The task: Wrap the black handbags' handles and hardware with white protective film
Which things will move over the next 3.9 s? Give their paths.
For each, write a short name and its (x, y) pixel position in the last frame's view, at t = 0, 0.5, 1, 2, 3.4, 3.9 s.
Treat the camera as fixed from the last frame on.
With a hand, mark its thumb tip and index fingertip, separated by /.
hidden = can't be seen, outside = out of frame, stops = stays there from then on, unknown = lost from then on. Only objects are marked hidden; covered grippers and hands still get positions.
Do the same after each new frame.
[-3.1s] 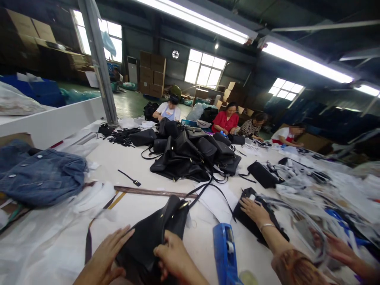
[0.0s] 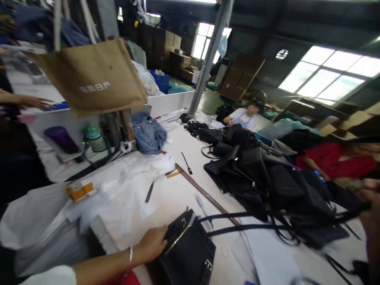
black handbag with gold zipper: (187, 252) (192, 244) (188, 261) stops
white protective film sleeve: hidden hidden hidden (127, 220) (142, 213) (140, 211)
left hand: (164, 243)/(167, 234) (138, 269)/(146, 258) unknown

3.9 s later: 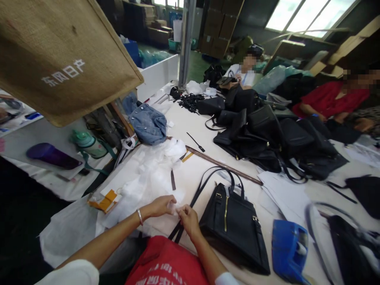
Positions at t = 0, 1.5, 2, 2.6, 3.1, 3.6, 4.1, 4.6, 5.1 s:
left hand: (173, 213)/(175, 205) (174, 206)/(170, 213) (170, 208)/(167, 210) (171, 209)/(169, 213) (171, 202)/(168, 211) (173, 206)/(171, 206) (170, 205)/(170, 204) (172, 203)/(173, 205) (170, 207)/(172, 204)
right hand: (178, 209)/(180, 214) (178, 204)/(180, 213) (172, 212)/(176, 211) (175, 206)/(177, 215) (172, 208)/(174, 212) (173, 206)/(176, 212) (175, 207)/(174, 207) stops

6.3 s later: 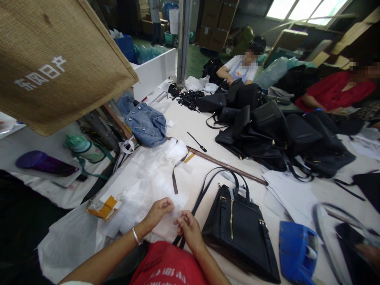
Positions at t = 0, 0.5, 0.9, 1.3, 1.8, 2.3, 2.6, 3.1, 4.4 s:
white protective film sleeve: (176, 210) (176, 208) (175, 210) (177, 211) (176, 212) (178, 212) (178, 212) (177, 213) (165, 210)
left hand: (174, 207)/(173, 209) (174, 209)/(175, 210) (175, 209)/(174, 211) (175, 211)/(176, 212) (175, 212)/(174, 216) (175, 213)/(176, 217) (174, 215)/(178, 218) (174, 214)/(175, 218) (163, 209)/(163, 213)
right hand: (179, 217)/(179, 215) (177, 212)/(177, 216) (179, 214)/(177, 218) (179, 214)/(178, 216) (181, 213)/(178, 216) (181, 216)/(180, 221) (180, 217)/(179, 220) (181, 219)/(180, 224) (185, 221)/(183, 222)

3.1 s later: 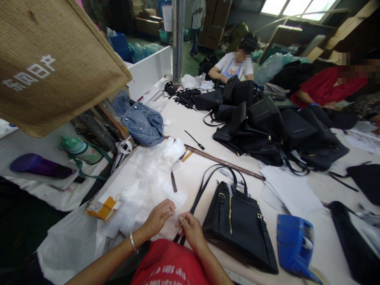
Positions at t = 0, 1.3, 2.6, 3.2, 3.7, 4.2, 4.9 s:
black handbag with gold zipper: (239, 224) (238, 226) (238, 218) (230, 205) (226, 199) (225, 198) (227, 219)
white protective film sleeve: (176, 211) (164, 208) (177, 206) (163, 206) (168, 193) (173, 189) (170, 186)
left hand: (173, 212)/(174, 216) (162, 208)/(162, 212) (175, 211)/(176, 215) (175, 208)/(177, 210) (186, 204)/(190, 205) (169, 193)/(173, 192) (152, 207)/(149, 213)
right hand: (180, 216)/(179, 221) (184, 218)/(182, 219) (187, 218)/(186, 219) (193, 212)/(191, 214) (192, 206)/(190, 207) (192, 194)/(192, 195) (170, 212)/(171, 211)

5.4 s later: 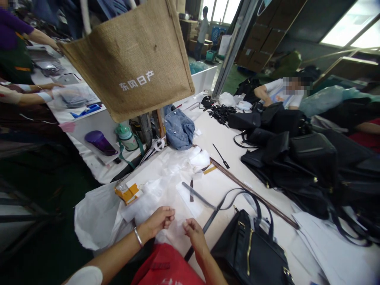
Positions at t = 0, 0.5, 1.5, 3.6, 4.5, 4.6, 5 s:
black handbag with gold zipper: (252, 252) (252, 252) (252, 252) (252, 252) (252, 252) (252, 252) (258, 266)
white protective film sleeve: (178, 222) (188, 224) (194, 222) (206, 215) (195, 214) (195, 215) (191, 212)
left hand: (176, 211)/(172, 216) (192, 232)/(194, 226) (193, 223)/(187, 230) (206, 217)/(203, 220) (194, 222)/(194, 215) (195, 222)/(194, 218) (189, 219)/(189, 218)
right hand: (185, 222)/(186, 227) (193, 225)/(193, 233) (198, 223)/(197, 233) outside (198, 217)/(197, 230) (198, 218)/(196, 231) (193, 246)/(198, 243)

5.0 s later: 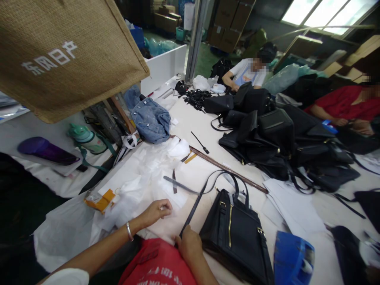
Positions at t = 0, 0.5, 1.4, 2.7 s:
left hand: (171, 213)/(171, 212) (166, 209)/(167, 210) (170, 209)/(168, 213) (174, 204)/(174, 209)
right hand: (179, 236)/(185, 231) (180, 228)/(183, 229) (188, 210)/(191, 214) (189, 202)/(187, 202)

